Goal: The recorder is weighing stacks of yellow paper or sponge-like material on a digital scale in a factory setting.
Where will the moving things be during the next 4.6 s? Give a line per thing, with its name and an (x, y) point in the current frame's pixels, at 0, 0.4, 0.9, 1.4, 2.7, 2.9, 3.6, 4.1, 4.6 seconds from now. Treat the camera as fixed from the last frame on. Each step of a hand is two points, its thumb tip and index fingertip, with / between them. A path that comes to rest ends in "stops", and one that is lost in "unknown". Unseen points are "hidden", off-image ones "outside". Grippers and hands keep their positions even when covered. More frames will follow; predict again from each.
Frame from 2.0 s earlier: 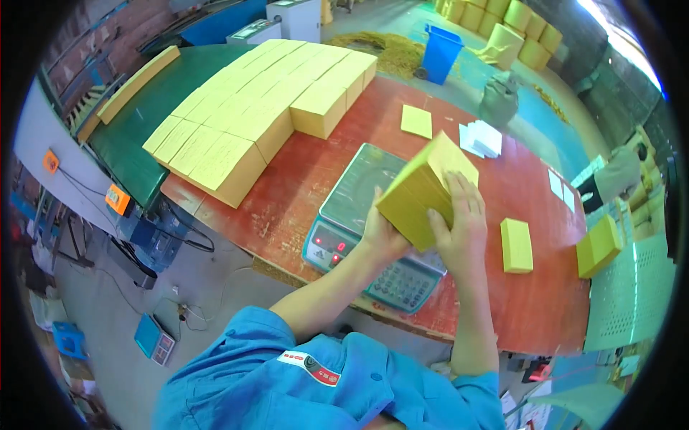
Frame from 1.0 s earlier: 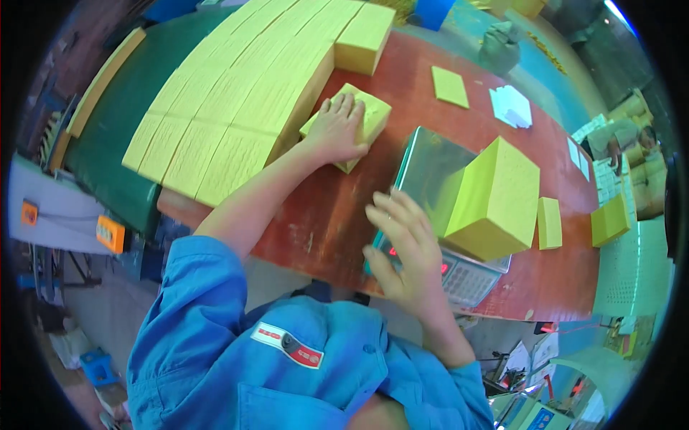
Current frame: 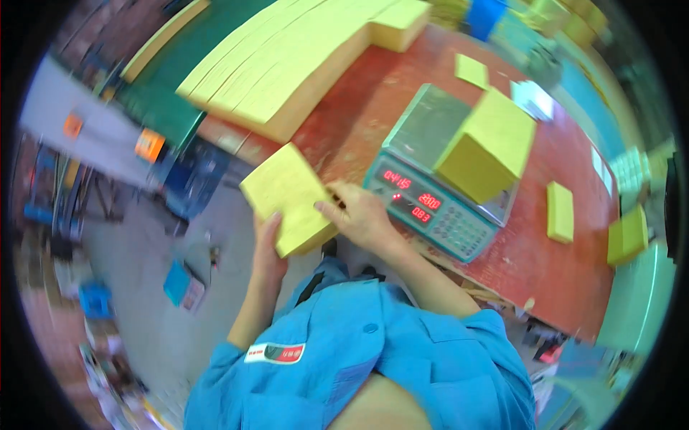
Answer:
thick yellow paper stack: (289, 200) (488, 95) (516, 105) (513, 105) (520, 91) stops
thin yellow paper pad: (472, 71) (472, 71) (472, 71) (472, 71) (472, 71) (472, 71) (472, 71) (468, 65) (450, 69)
left hand: (274, 216)/(273, 199) (435, 60)/(449, 63) (519, 70)/(506, 83) (512, 71)/(501, 83) (317, 172)/(318, 147) (315, 174)/(316, 149) (335, 137)/(334, 124) (460, 77)/(460, 76) (443, 80)/(437, 83)
right hand: (327, 199)/(338, 185) (533, 129)/(507, 122) (544, 126)/(527, 128) (539, 129)/(523, 133) (520, 254)/(530, 244) (520, 256)/(529, 246) (519, 257)/(529, 246) (516, 276)/(524, 268) (514, 269)/(524, 259)

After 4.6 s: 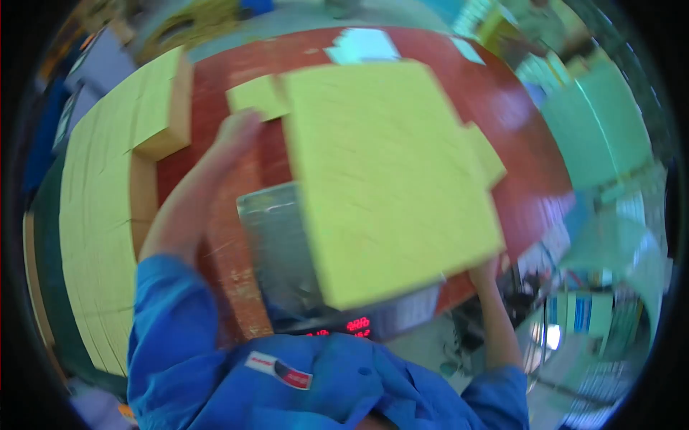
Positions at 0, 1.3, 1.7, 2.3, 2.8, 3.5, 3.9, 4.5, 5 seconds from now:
thin yellow paper pad: (258, 99) (297, 395) outside (398, 111) hidden hidden (397, 155) stops
thin yellow paper pad: hidden hidden hidden hidden hidden hidden hidden (161, 101) (161, 141)
left hand: (261, 121)/(257, 126) (283, 402)/(278, 389) (247, 373)/(248, 345) (312, 105)/(294, 134) (206, 355)/(209, 345) (229, 397)/(235, 395) (172, 224)/(169, 216) (161, 124)/(158, 121) (148, 162)/(144, 161)
right hand: (472, 245)/(476, 228) (309, 384)/(303, 375) (432, 382)/(456, 320) (427, 94)/(434, 57) (487, 194)/(487, 178) (469, 233)/(467, 224) (476, 238)/(473, 229) (482, 239)/(482, 227) (481, 240)/(480, 230)

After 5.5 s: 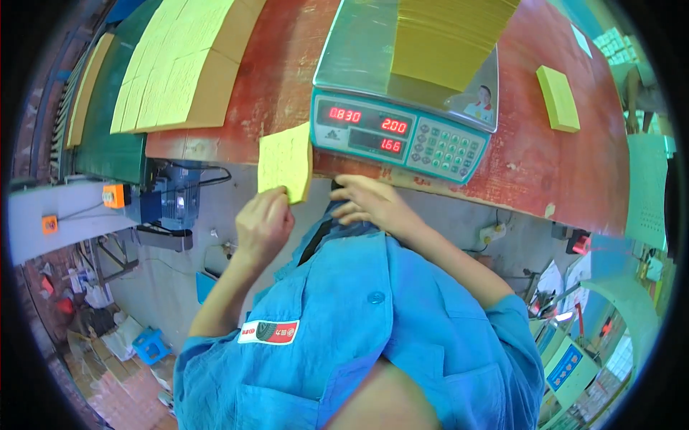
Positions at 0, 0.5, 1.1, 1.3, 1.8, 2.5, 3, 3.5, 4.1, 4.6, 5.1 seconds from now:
thin yellow paper pad: (285, 162) (290, 170) outside outside outside hidden hidden outside outside outside hidden
thin bunch of yellow sheets: hidden hidden hidden hidden hidden hidden hidden hidden outside outside (250, 95)
left hand: (282, 207)/(283, 198) (257, 185)/(270, 181) outside outside outside (231, 96)/(255, 114) (235, 151)/(257, 165) (259, 75)/(263, 87) outside outside (224, 93)/(220, 95)
right hand: (350, 190)/(340, 183) (333, 176)/(321, 159) outside outside outside (538, 128)/(540, 117) (529, 150)/(529, 140) (530, 152)/(531, 144) (538, 170)/(538, 164) (537, 167)/(536, 160) (398, 161)/(374, 155)

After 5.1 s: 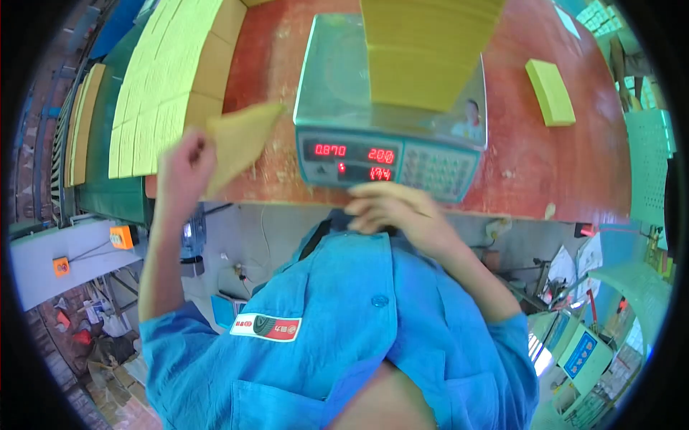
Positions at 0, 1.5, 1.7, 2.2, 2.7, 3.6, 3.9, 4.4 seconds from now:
thick yellow paper stack: (418, 77) (418, 77) (418, 77) (418, 77) (418, 77) (405, 108) (387, 119) (580, 112)
thick yellow paper stack: (431, 24) (431, 24) (431, 24) (431, 24) (431, 24) (382, 38) (373, 38) (580, 73)
thin bunch of yellow sheets: (239, 145) outside outside hidden hidden outside outside (581, 58)
left hand: (214, 147)/(210, 148) outside outside (168, 37)/(198, 40) outside/(201, 7) outside outside (596, 51)/(584, 55)
right hand: (388, 201)/(365, 194) outside outside (549, 47)/(540, 33) (497, 38)/(484, 34) (474, 117)/(455, 108) (417, 162)/(390, 155) (606, 131)/(590, 122)

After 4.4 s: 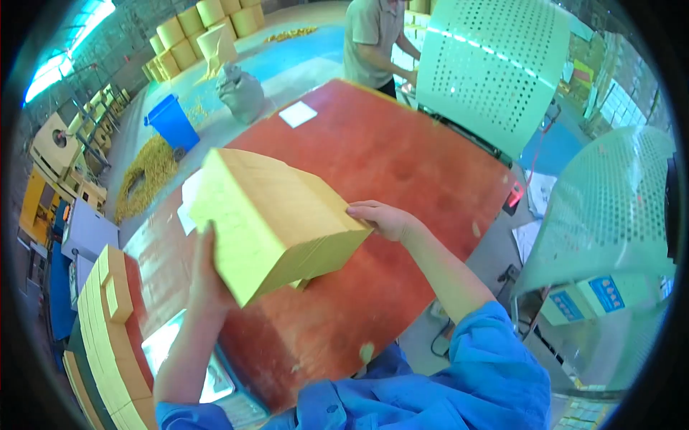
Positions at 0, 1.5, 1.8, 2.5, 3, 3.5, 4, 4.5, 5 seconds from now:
thick yellow paper stack: (326, 220) (391, 117) (386, 123) (385, 110) stops
thick yellow paper stack: (258, 226) (378, 87) (375, 89) (375, 81) stops
thin bunch of yellow sheets: (231, 228) (382, 60) (378, 52) (272, 270) (137, 375) (117, 298) (116, 293) (121, 279) (143, 254)
short yellow paper stack: (116, 298) (116, 298) (116, 298) (116, 298) (116, 298) (116, 298) (116, 298) (128, 291) (145, 264)
left hand: (208, 227)/(231, 219) (380, 68)/(375, 70) (371, 55)/(367, 56) (272, 323)/(255, 305) (141, 395)/(145, 394) (99, 326)/(106, 324) (102, 294)/(107, 293) (124, 288)/(125, 288) (106, 248)/(101, 239)
right hand: (350, 210)/(338, 218) (388, 138)/(396, 136) (389, 139)/(397, 137) (284, 259)/(270, 250) (140, 370)/(136, 357) (113, 296)/(112, 288) (118, 290)/(118, 280) (130, 288)/(136, 277) (150, 261)/(138, 236)

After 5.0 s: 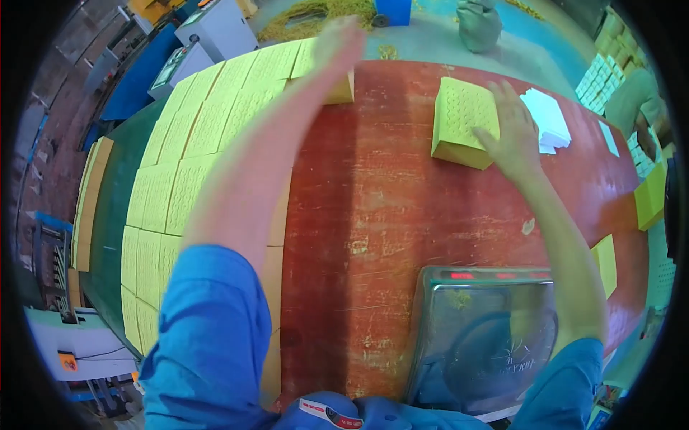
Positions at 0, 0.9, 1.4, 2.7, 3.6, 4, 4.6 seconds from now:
thin bunch of yellow sheets: (468, 112) (479, 113) (486, 113) (486, 113) (486, 113) (486, 113) hidden
short yellow paper stack: (464, 127) (475, 110) (475, 110) (475, 110) (475, 110) (475, 110) hidden
thick yellow paper stack: (328, 75) (342, 245) (353, 401) (517, 392) (509, 397) stops
thick yellow paper stack: (241, 375) (241, 375) (241, 375) (241, 374) (283, 408) outside (590, 363)
left hand: (369, 37)/(363, 19) (381, 265)/(363, 215) outside (267, 387)/(218, 363) outside/(272, 403) outside unknown
right hand: (479, 133)/(499, 92) (464, 188)/(459, 115) outside/(365, 428) (523, 412)/(541, 406) (300, 428)/(302, 405) outside (612, 334)/(594, 331)

